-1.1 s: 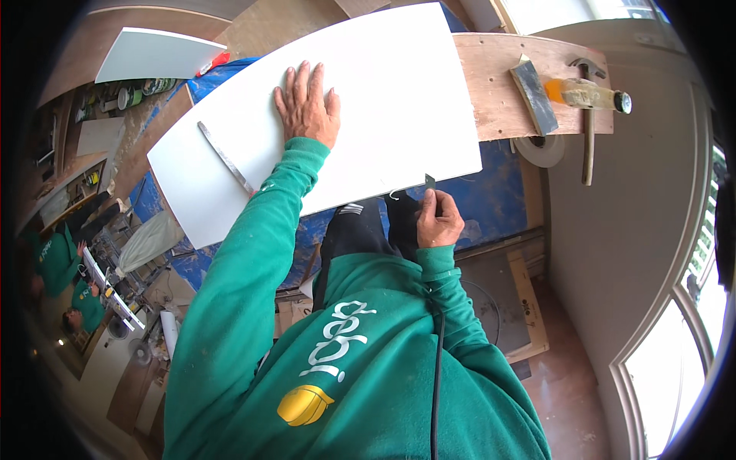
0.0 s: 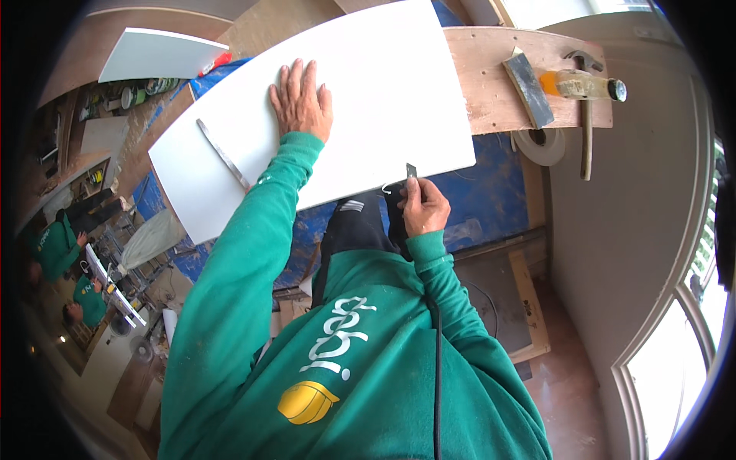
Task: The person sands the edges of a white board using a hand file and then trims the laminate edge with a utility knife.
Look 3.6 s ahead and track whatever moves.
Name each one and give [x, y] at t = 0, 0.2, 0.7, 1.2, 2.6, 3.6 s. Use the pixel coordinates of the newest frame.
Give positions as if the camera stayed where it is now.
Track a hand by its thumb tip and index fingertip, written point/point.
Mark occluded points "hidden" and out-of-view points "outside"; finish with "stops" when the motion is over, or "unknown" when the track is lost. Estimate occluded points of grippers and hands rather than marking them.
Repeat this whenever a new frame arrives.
black and yellow utility knife: [417, 191] [418, 198] [416, 196] [407, 191] [511, 91] [515, 98]
metal hand file with red and black handle: [237, 175] [237, 175] [237, 175] [237, 175] [237, 175] [357, 211]
left hand: [325, 89]/[313, 63] [324, 89]/[312, 63] [321, 88]/[311, 62] [320, 90]/[311, 63] [405, 209]/[409, 178] [349, 236]/[346, 208]
right hand: [412, 181]/[410, 185] [411, 189]/[410, 194] [408, 187]/[406, 191] [403, 181]/[400, 186] [503, 90]/[504, 91] [351, 215]/[354, 204]

